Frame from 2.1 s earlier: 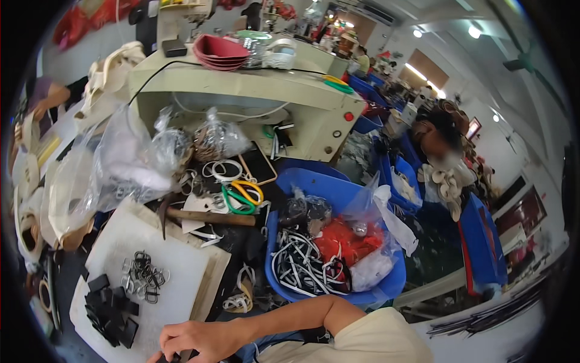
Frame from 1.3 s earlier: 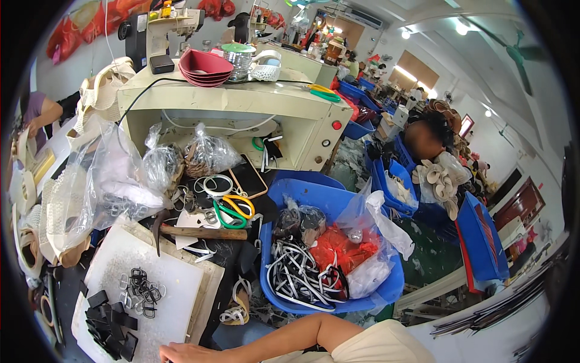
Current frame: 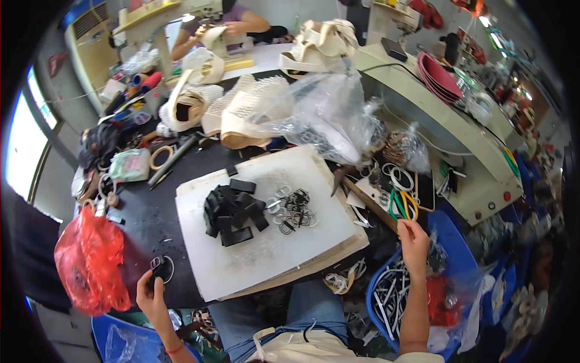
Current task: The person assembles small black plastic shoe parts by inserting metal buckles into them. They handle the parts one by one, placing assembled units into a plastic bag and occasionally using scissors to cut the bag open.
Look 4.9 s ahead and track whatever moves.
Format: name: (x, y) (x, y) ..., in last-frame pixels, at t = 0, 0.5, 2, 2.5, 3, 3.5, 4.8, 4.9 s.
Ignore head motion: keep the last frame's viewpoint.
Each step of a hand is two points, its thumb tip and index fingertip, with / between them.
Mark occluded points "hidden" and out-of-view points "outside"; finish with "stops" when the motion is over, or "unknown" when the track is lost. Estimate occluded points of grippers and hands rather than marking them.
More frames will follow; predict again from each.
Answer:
green and yellow scissors: (401, 203) (401, 203) (401, 203) (401, 203) (401, 203) (391, 198) (429, 159) (449, 168)
knotted clear bag of brown parts: (406, 149) (406, 149) (406, 149) (406, 149) (406, 149) (406, 149) (404, 155) (403, 167)
white plastic ring: (401, 180) (401, 180) (401, 180) (401, 180) (401, 180) (401, 180) (428, 161) (444, 174)
left hand: (156, 279)/(149, 272) (140, 260)/(138, 258) (167, 261)/(163, 248) (283, 265)/(285, 273) (257, 290)/(256, 281) (240, 329)/(235, 321) (176, 301)/(173, 294) (177, 297)/(174, 290)
right hand: (398, 223)/(398, 221) (398, 227)/(399, 225) (374, 193)/(374, 191) (295, 277)/(299, 273) (378, 185)/(378, 183) (390, 204)/(393, 205) (427, 155)/(441, 141) (434, 163)/(452, 152)

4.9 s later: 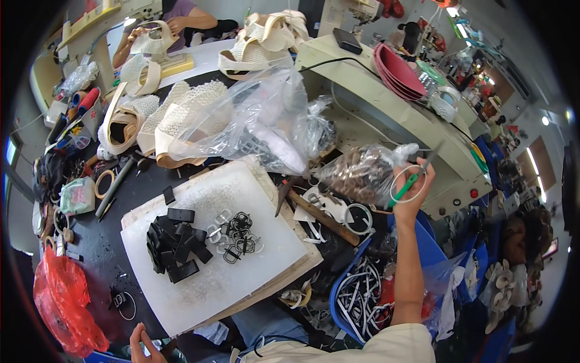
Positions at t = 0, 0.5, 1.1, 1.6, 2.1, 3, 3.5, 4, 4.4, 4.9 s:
green and yellow scissors: (413, 180) (412, 197) (314, 131) (398, 139) (428, 185) (348, 279) (358, 312) (285, 333) (257, 342) (191, 341)
knotted clear bag of brown parts: (361, 173) (352, 190) (368, 134) stops
clear bag of tan strap pieces: (319, 132) (319, 132) (313, 125) (366, 153) (369, 191) (247, 313) (203, 297) (199, 314) (184, 325) outside
white plastic ring: (408, 184) (407, 198) (404, 168) (401, 147) (435, 188) (337, 289) (296, 312) (265, 326) (256, 329) (202, 327)
left hand: (144, 332)/(140, 326) (148, 334)/(143, 326) (139, 316)/(137, 310) (110, 210)/(111, 208) (118, 222)/(118, 216) (219, 320)/(202, 293) (189, 305)/(185, 294) (198, 312)/(199, 304) (180, 334)/(184, 327) outside
right hand: (396, 172)/(417, 159) (393, 185)/(414, 174) (315, 128)/(319, 110) (399, 138)/(413, 123) (407, 171)/(427, 153) (315, 286)/(325, 252) (342, 304)/(353, 286) (280, 333)/(270, 310) (265, 334)/(242, 311) (222, 336)/(196, 314)

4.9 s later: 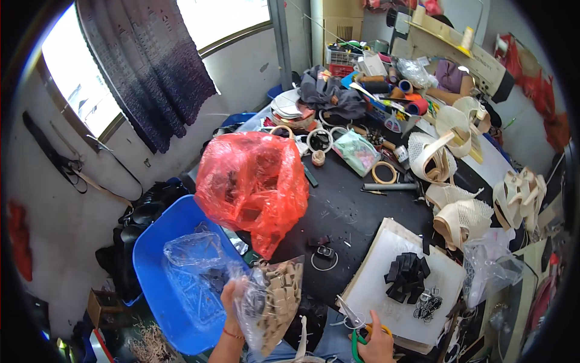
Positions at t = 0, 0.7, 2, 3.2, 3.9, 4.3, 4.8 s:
green and yellow scissors: (362, 330) (318, 108) outside hidden outside outside outside
clear bag of tan strap pieces: (270, 302) outside (239, 327) hidden outside (309, 354) (305, 349)
white plastic ring: (353, 320) hidden hidden hidden outside hidden hidden
red plastic bag: (253, 185) (250, 154) (264, 174) stops
left hand: (236, 280)/(245, 281) outside (220, 348)/(223, 331) unknown
right hand: (359, 337)/(371, 316) (311, 104)/(319, 104) outside unknown

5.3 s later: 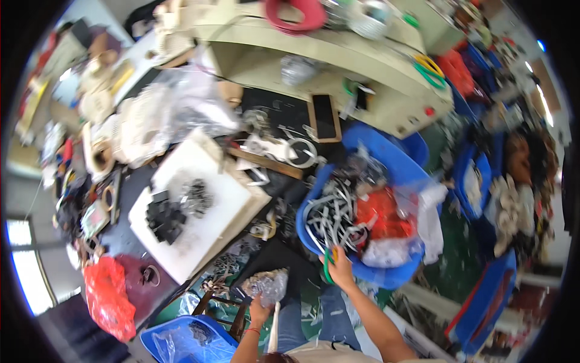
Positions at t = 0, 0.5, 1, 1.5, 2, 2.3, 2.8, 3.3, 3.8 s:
green and yellow scissors: (329, 258) (303, 220) (265, 156) (267, 160) (265, 161) (267, 162) (265, 161) (262, 158) (274, 294)
large clear plastic bag: (192, 104) (192, 104) (192, 104) (186, 73) (209, 78) (213, 98) (219, 90) stops
metal ruler: hidden hidden hidden hidden hidden hidden hidden (174, 165) (197, 306)
left hand: (272, 305)/(260, 292) (244, 294)/(241, 285) (164, 148)/(129, 122) (168, 62)/(172, 51) (185, 76)/(186, 72) (167, 114)/(179, 103) (200, 128)/(196, 124) (192, 158)/(190, 158) (219, 327)/(218, 329)
right hand: (320, 258)/(334, 247) (294, 227)/(311, 203) (260, 162)/(272, 146) (259, 164)/(273, 150) (259, 167)/(271, 152) (260, 165)/(273, 151) (258, 166)/(270, 151) (256, 162)/(270, 145) (265, 293)/(275, 280)

